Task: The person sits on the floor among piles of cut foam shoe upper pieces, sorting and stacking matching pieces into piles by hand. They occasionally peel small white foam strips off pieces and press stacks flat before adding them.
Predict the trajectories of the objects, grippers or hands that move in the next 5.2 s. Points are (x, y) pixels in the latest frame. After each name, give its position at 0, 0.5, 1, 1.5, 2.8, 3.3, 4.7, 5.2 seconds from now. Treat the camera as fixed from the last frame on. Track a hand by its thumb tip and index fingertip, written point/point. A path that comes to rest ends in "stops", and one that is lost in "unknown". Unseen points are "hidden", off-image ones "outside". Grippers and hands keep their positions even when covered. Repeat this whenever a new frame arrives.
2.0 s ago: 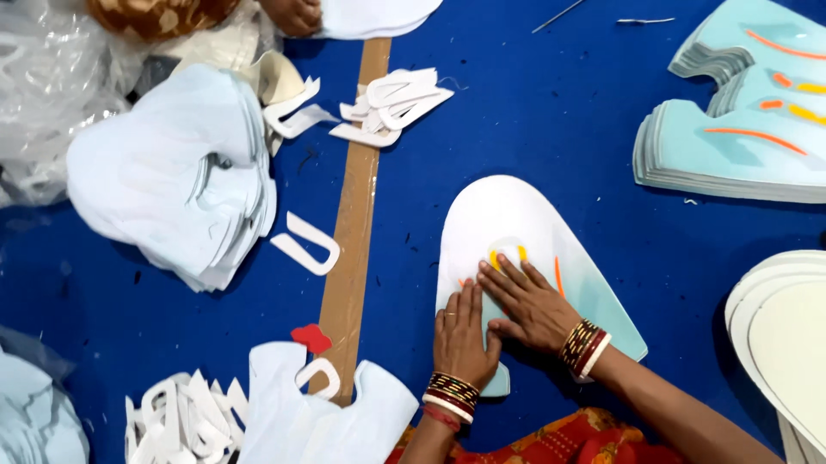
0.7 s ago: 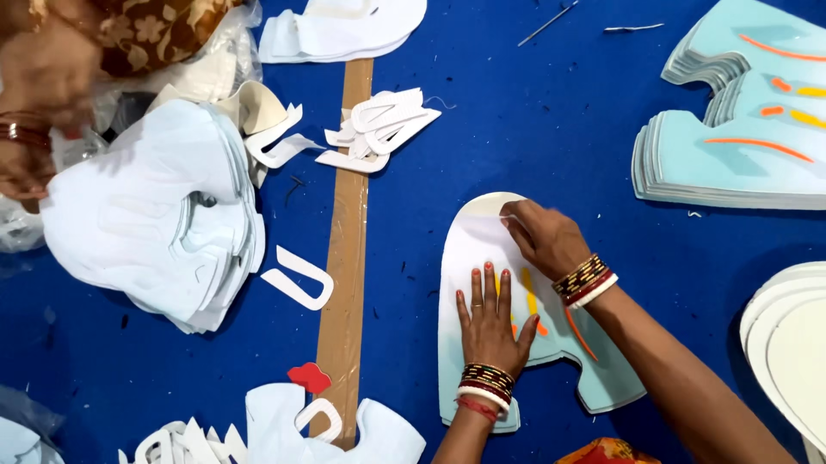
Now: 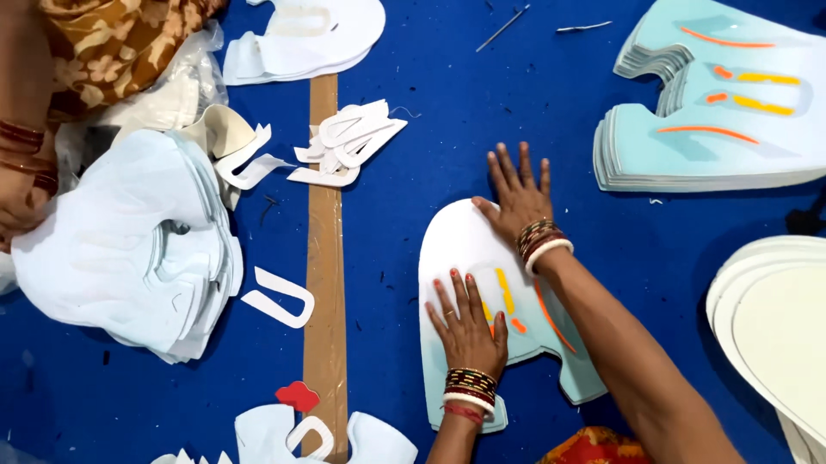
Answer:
cream foam shoe-shaped sheet: (785, 338) (785, 338) (785, 338) outside (511, 238) (504, 317) stops
white and teal printed shoe upper: (277, 445) (277, 445) (277, 445) (277, 445) (277, 445) outside (340, 275) (329, 166)
left hand: (499, 311)/(467, 275) (500, 310)/(455, 271) (473, 292)/(417, 260) (579, 390)/(529, 316) (441, 447)/(373, 416) outside outside unknown
right hand: (471, 212)/(480, 166) (493, 215)/(514, 174) (655, 304)/(692, 265) outside (567, 305)/(573, 282) outside (304, 177)/(314, 171) (272, 58)/(274, 52)

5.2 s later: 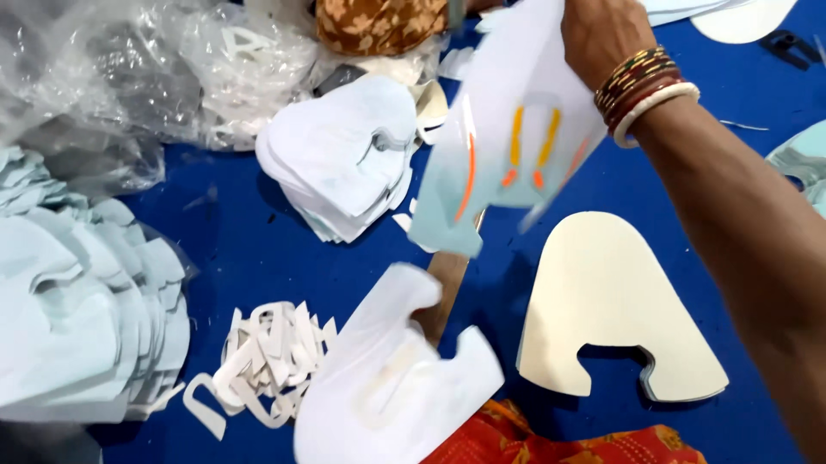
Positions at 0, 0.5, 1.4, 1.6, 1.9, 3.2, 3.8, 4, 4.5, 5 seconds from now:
white and teal printed shoe upper: (523, 116) (630, 149) (725, 240) (608, 331) (494, 288) (588, 265) (588, 267) stops
right hand: (574, 8)/(578, 5) (683, 154)/(675, 127) outside outside (554, 387)/(572, 319) (644, 293)/(662, 274) (643, 293)/(658, 275) (643, 293)/(659, 274) (649, 340)/(663, 293) (652, 351)/(651, 339)

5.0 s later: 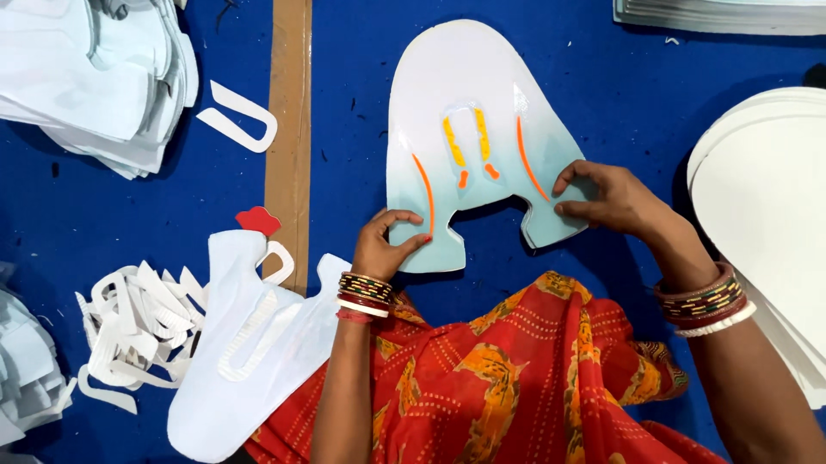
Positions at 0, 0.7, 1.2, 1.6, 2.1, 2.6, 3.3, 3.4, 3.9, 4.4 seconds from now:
white and teal printed shoe upper: (472, 139) (472, 139) (476, 123) (476, 123) (476, 123) (476, 123) (476, 123) (476, 123) hidden hidden
cream foam shoe-shaped sheet: (768, 200) (768, 200) (768, 200) (768, 200) (768, 200) (768, 200) outside outside (464, 137) (451, 134)
left hand: (429, 239)/(419, 223) (431, 245)/(413, 228) (473, 175)/(452, 133) (481, 175)/(453, 126) (488, 176)/(457, 128) (483, 176)/(452, 122) (588, 230)/(597, 187) (595, 229)/(584, 159) (435, 207)/(376, 172) (444, 232)/(362, 174)
right hand: (559, 210)/(558, 194) (562, 220)/(584, 205) (505, 155)/(519, 104) (430, 97)/(413, 58) (519, 72)/(562, 25) (736, 223)/(774, 199) outside outside (516, 57)/(528, 41) (506, 197)/(537, 93)

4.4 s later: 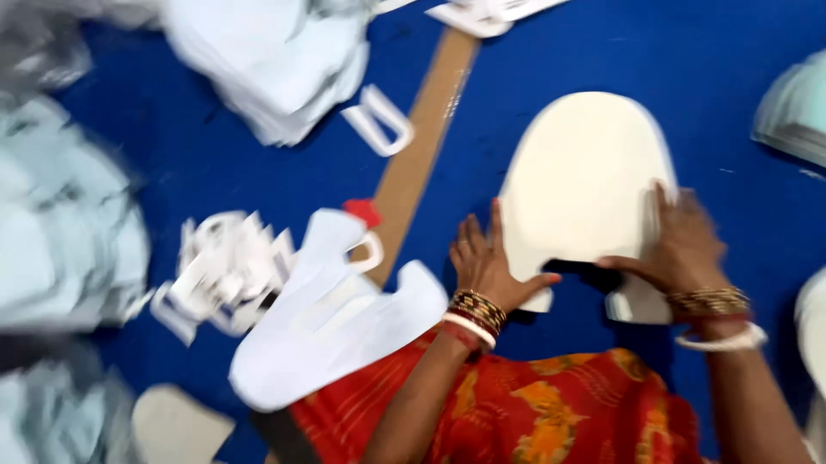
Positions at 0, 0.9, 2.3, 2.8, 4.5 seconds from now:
cream foam shoe-shaped sheet: (587, 193) (603, 342) stops
white and teal printed shoe upper: (329, 316) (346, 274) (461, 198) (482, 160) (515, 268)
plain white shoe upper piece: hidden hidden (415, 215) (424, 213) (346, 323)
left hand: (538, 278)/(480, 202) (345, 305)/(350, 293) (377, 279)/(385, 263) (362, 275)/(320, 250) (499, 394)/(479, 321)
right hand: (600, 265)/(659, 183) (337, 375)/(331, 320) (477, 164)/(473, 166) (483, 103)/(495, 73) (720, 335)/(620, 290)

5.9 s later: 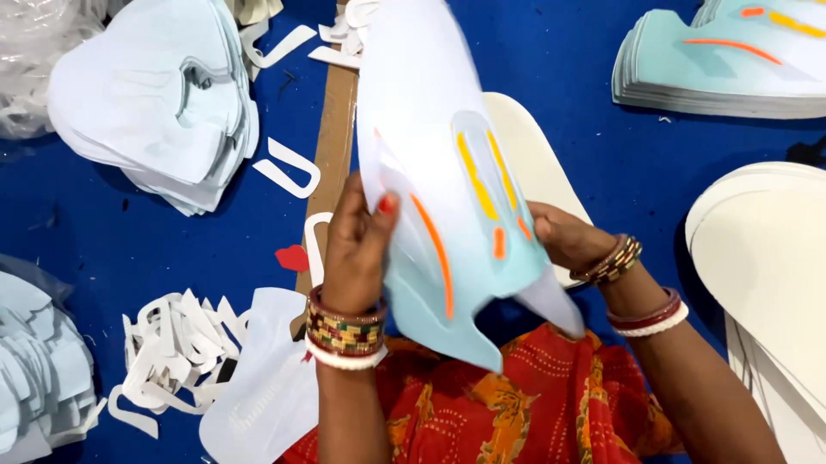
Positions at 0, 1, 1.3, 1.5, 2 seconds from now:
white and teal printed shoe upper: (445, 180) (488, 188) stops
left hand: (399, 210)/(395, 176) (451, 229)/(421, 195) stops
right hand: (545, 226)/(493, 205) (545, 217)/(560, 191) stops

